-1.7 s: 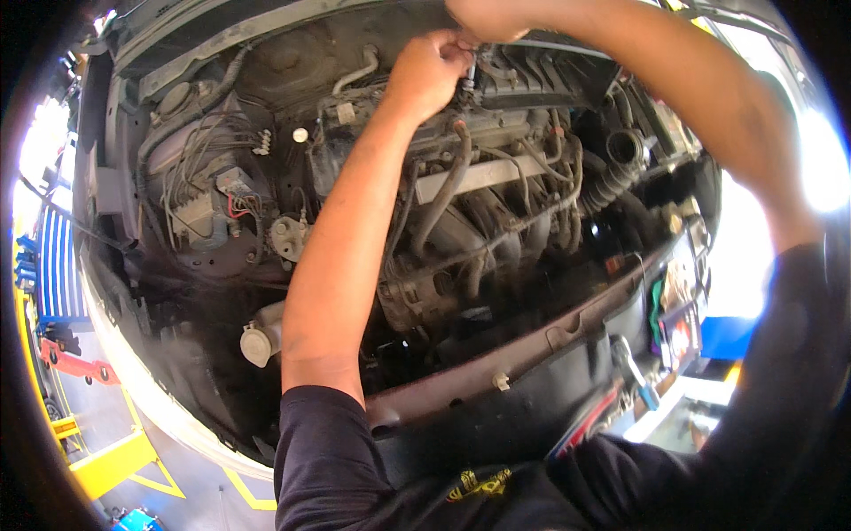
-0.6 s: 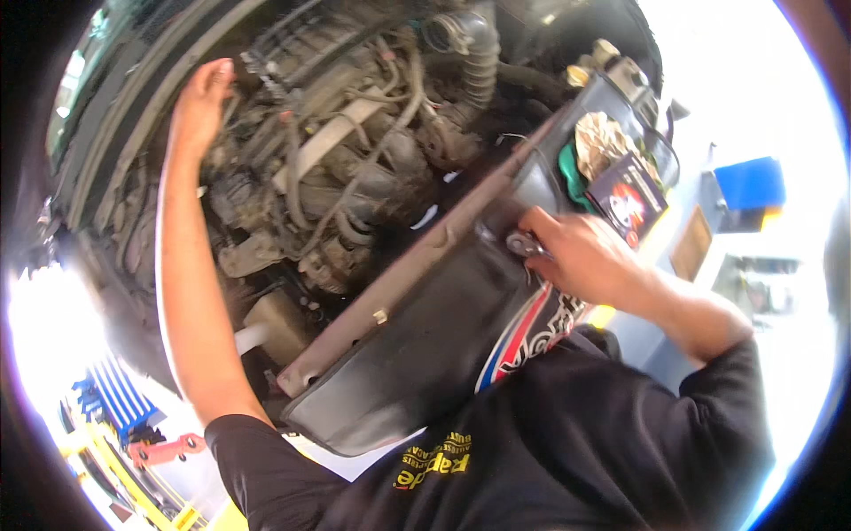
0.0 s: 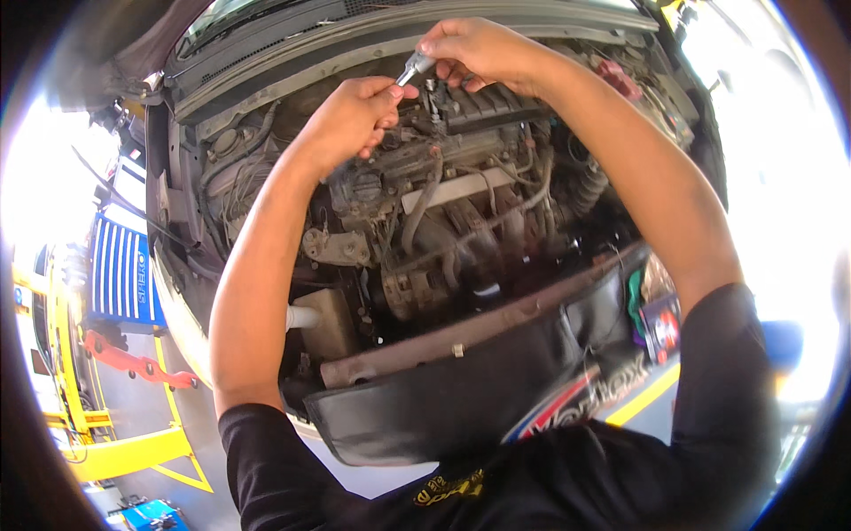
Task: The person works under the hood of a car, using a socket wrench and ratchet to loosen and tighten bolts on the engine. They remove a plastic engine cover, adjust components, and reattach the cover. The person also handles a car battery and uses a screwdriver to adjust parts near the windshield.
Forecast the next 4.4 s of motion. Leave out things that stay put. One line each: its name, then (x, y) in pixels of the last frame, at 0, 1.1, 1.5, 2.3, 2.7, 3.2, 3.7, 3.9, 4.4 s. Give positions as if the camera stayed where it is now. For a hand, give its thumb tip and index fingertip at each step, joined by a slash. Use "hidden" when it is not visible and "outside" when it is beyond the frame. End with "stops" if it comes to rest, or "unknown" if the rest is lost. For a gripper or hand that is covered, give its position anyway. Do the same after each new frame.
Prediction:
ratchet wrench with blue handle: (399, 84) (387, 76) (389, 79) (386, 87) (388, 78) (411, 79) (426, 105) (394, 88) (446, 114)
left hand: (407, 92)/(414, 98) (390, 79)/(397, 73) (388, 81)/(398, 73) (385, 91)/(391, 85) (387, 86)/(389, 81) (410, 92)/(411, 82) (429, 99)/(424, 100) (392, 96)/(391, 95) (444, 98)/(454, 105)
right hand: (424, 52)/(427, 57) (421, 67)/(433, 72) (426, 66)/(440, 74) (417, 79)/(417, 77) (430, 79)/(416, 71) (437, 73)/(425, 68) (439, 72)/(434, 66) (426, 74)/(421, 70) (430, 98)/(435, 71)

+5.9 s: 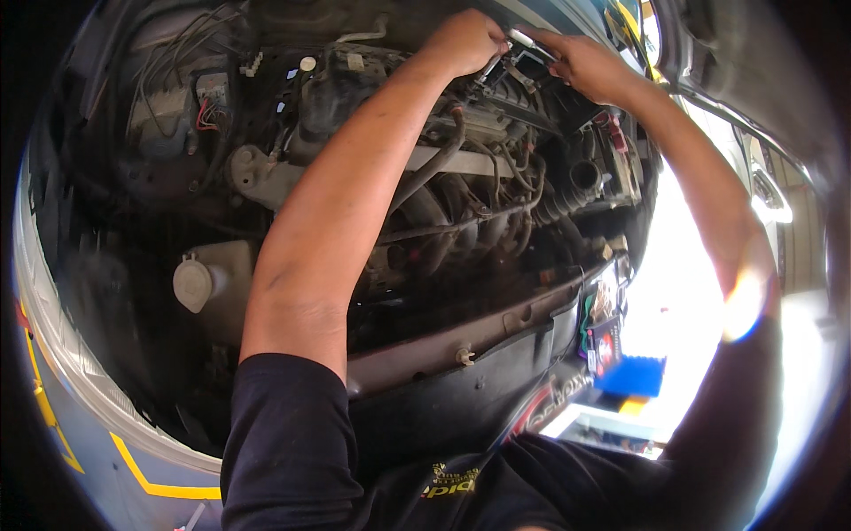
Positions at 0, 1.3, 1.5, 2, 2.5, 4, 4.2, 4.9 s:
ratchet wrench with blue handle: (558, 58) (564, 117) (583, 90) (544, 72) hidden (568, 99) (555, 87) (580, 75)
chrome socket extension bar: (491, 65) (489, 68) (487, 65) (492, 67) (502, 77) (489, 71) (471, 61) (480, 66)
right hand: (551, 63)/(530, 31) (536, 72)/(532, 54) (541, 37)/(542, 58) (507, 42)/(506, 47) (523, 34)/(517, 28) (537, 70)/(527, 71) (542, 74)/(520, 59) (557, 65)/(551, 49)

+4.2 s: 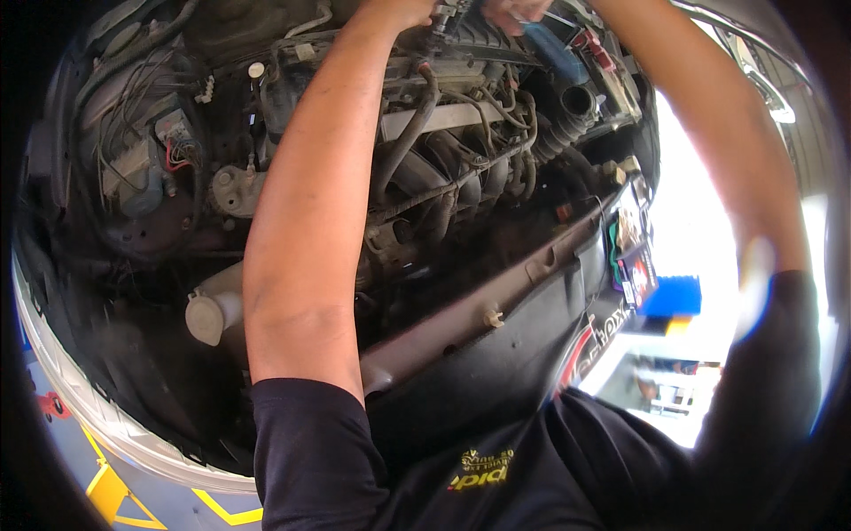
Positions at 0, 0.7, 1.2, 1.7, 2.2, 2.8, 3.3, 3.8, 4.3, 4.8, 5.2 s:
ratchet wrench with blue handle: (535, 27) (557, 10) (542, 12) (506, 14) (498, 25) (529, 29) (554, 33) (526, 6) (556, 31) (551, 31) (551, 20)
chrome socket extension bar: (440, 20) (451, 23) (457, 26) (460, 27) (453, 26) stops
left hand: outside outside outside outside outside outside/(464, 4) (457, 1)/(460, 8) outside outside/(463, 2) stops
right hand: (517, 16)/(490, 7) (530, 4)/outside (523, 5)/outside (494, 3)/(491, 2) (490, 2)/(495, 9) (509, 9)/outside (531, 26)/(524, 20) outside (517, 7)/outside (512, 9)/(512, 13) (521, 13)/outside

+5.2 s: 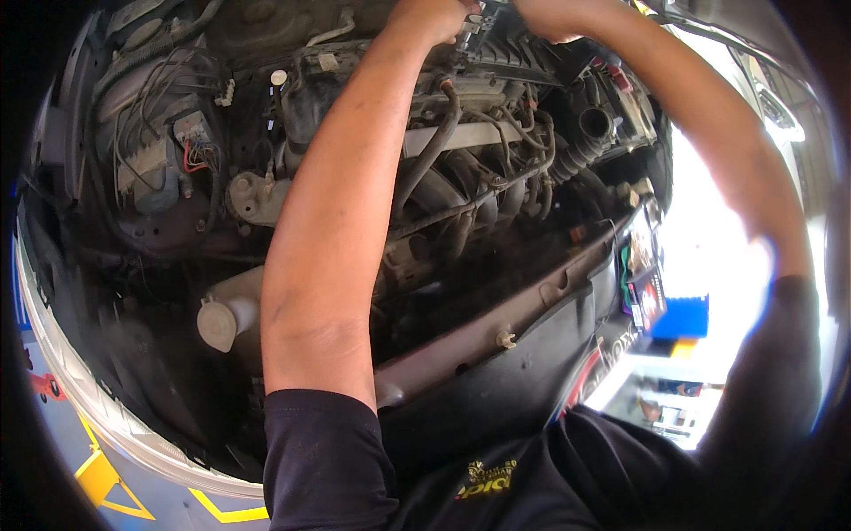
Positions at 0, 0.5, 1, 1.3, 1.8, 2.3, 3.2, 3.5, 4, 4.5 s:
ratchet wrench with blue handle: (561, 33) (568, 43) (542, 45) (583, 51) (672, 164) (642, 332) (623, 339) (618, 341) (616, 344) (653, 308)
chrome socket extension bar: (465, 33) (471, 39) (465, 40) (471, 37) (465, 28) (436, 17) (447, 19) (453, 25) stops
left hand: (475, 1)/(473, 8) (478, 3)/(479, 10) (475, 3)/(474, 11) (474, 1)/(473, 10) outside outside outside (459, 4)/outside (474, 3)/outside (460, 4)/outside
right hand: (532, 26)/outside (537, 36)/(527, 26) (505, 34)/(502, 19) (541, 15)/outside (649, 150)/(634, 104) (634, 329)/(630, 301) (617, 337)/(613, 311) (612, 337)/(611, 315) (611, 337)/(611, 313) (653, 297)/(652, 263)

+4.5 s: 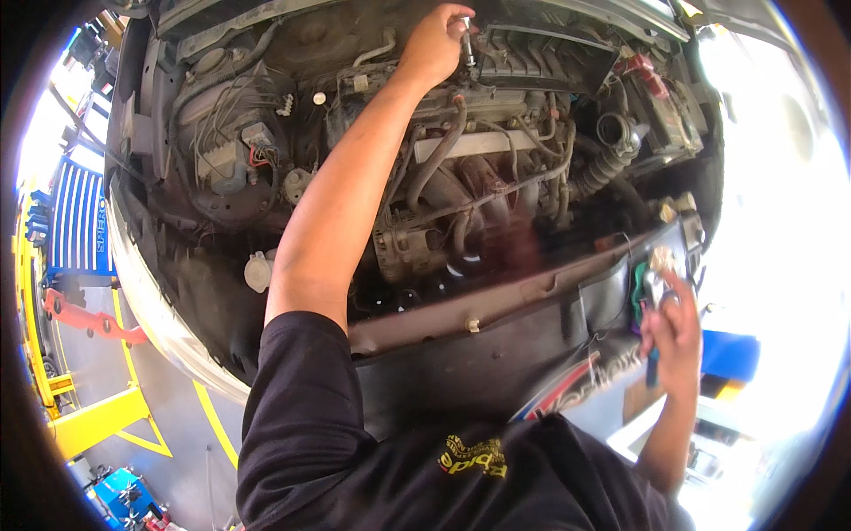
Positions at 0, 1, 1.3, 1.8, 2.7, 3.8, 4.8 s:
ratchet wrench with blue handle: (653, 325) (523, 30) (529, 30) (535, 35) (523, 39) (494, 24) (391, 12)
chrome socket extension bar: (467, 44) (471, 43) (473, 42) (479, 43) (476, 46) (489, 44) (469, 44)
left hand: (463, 23)/(467, 14) (459, 20)/(465, 14) (463, 20)/(469, 13) (472, 21)/(467, 10) (476, 26)/(467, 18) (471, 45)/(470, 38) (379, 20)/(392, 7)
right hand: (651, 312)/(661, 275) (483, 12)/(476, 6) (484, 6)/(481, 5) (483, 0)/outside (479, 15)/(481, 15) (475, 24)/(498, 28) (476, 15)/(487, 6)

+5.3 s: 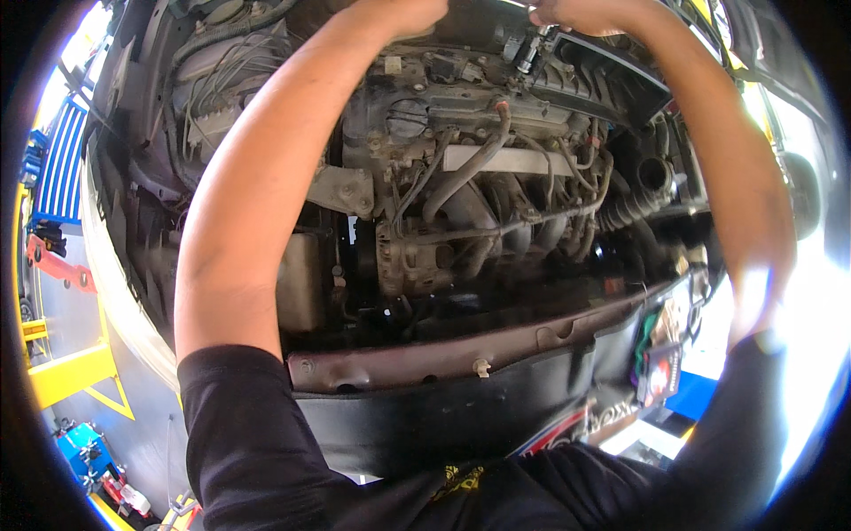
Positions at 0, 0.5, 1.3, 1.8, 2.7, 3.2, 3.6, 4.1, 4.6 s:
ratchet wrench with blue handle: (459, 3) (507, 31) (438, 6) (472, 25) (499, 26) (513, 27) (541, 37) (494, 36) (456, 27)
chrome socket extension bar: (531, 52) (522, 49) (493, 64) (493, 64) (522, 48) (525, 51) (528, 52) (521, 45) (509, 55)
left hand: outside (504, 50)/(489, 45) (425, 22)/(428, 3) (497, 40)/(478, 24) (525, 69)/(513, 59) (528, 67)/(516, 62) (527, 67)/(510, 62) (529, 66)/(518, 64) (524, 66)/(511, 60)
right hand: (539, 21)/(544, 17) (546, 33)/(533, 21) (492, 27)/(490, 23) (502, 30)/(496, 21) (518, 23)/(524, 16) (529, 34)/(532, 27) (536, 33)/(544, 28) (546, 31)/(534, 26) (531, 37)/(527, 31)

